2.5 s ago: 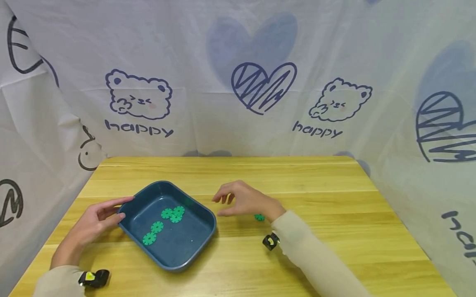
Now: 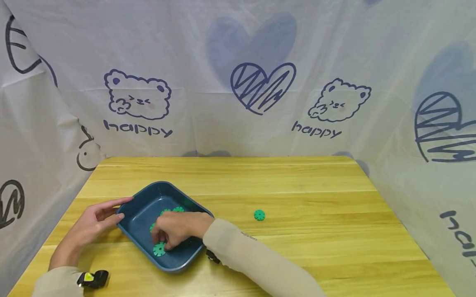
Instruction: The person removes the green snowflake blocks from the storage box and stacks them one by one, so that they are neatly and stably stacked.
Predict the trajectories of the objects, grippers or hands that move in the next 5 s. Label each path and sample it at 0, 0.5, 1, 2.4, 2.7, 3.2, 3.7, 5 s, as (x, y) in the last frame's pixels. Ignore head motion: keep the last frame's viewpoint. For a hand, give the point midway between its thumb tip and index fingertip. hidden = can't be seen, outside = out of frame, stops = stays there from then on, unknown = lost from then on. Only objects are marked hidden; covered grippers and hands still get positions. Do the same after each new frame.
green snowflake block: (159, 249) (164, 248) (165, 250) (201, 219) (221, 213) (247, 211) (259, 213) (260, 214)
right hand: (164, 243) (168, 240) (167, 246) (202, 218) (220, 212) (245, 210) (256, 212) (257, 212)

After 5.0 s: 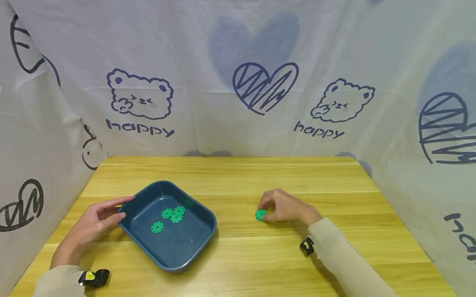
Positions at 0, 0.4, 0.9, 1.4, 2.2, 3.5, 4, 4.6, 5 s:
green snowflake block: (180, 211) (180, 211) (180, 211) (180, 211) (180, 211) hidden (175, 222) (177, 221) (200, 211)
right hand: (258, 212) (258, 212) (257, 213) (249, 205) (194, 209) (175, 216) (173, 221) (176, 220) (198, 210)

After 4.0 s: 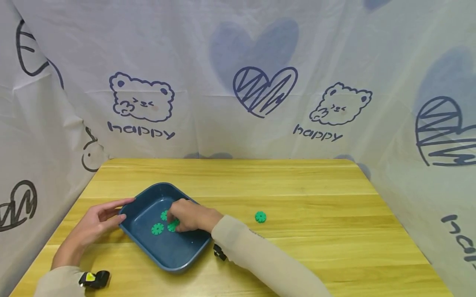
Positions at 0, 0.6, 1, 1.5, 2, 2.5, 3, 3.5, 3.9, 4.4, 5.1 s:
green snowflake block: (176, 224) (177, 222) (200, 212) (235, 206) (254, 208) (261, 214) stops
right hand: (173, 222) (176, 221) (198, 211) (231, 205) (248, 207) (255, 212) (255, 214) stops

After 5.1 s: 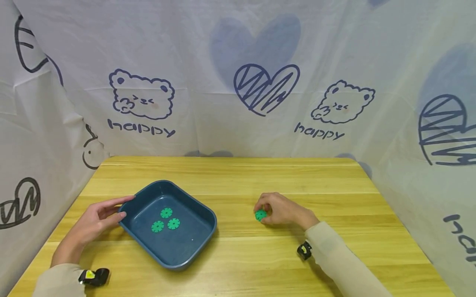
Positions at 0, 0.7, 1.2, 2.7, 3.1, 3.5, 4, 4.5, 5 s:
green snowflake block: (174, 224) (174, 224) (174, 224) (174, 224) (175, 231) (178, 233) (178, 232) (193, 219) (218, 211)
right hand: (255, 214) (230, 202) (202, 204) (174, 224) (175, 227) (178, 229) (179, 228) (194, 217) (217, 209)

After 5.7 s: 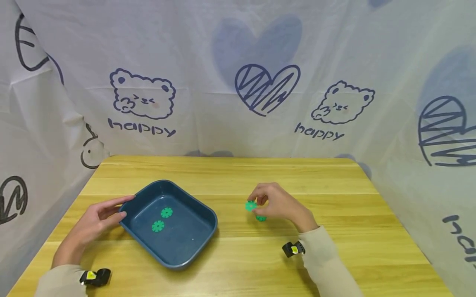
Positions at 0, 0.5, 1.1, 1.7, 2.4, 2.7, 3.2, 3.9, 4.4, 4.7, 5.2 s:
green snowflake block: (251, 206) (260, 207) (261, 211) (262, 213) stops
right hand: (247, 204) (256, 206) (258, 208) (258, 210) (258, 211) (258, 211) (258, 212) (254, 208) (222, 205) (199, 209) (174, 218)

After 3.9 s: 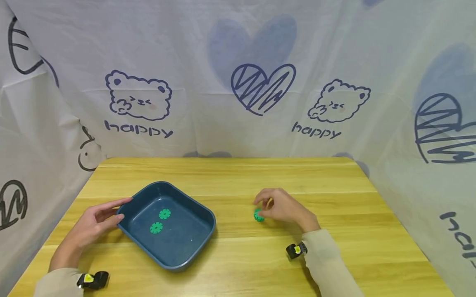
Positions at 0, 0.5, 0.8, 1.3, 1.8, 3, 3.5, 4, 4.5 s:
green snowflake block: (156, 228) (156, 228) (156, 228) (156, 228) (156, 229) (162, 241) (165, 244) stops
right hand: (252, 207) (220, 205) (197, 209) (172, 219) (161, 228) (163, 236) (169, 236) stops

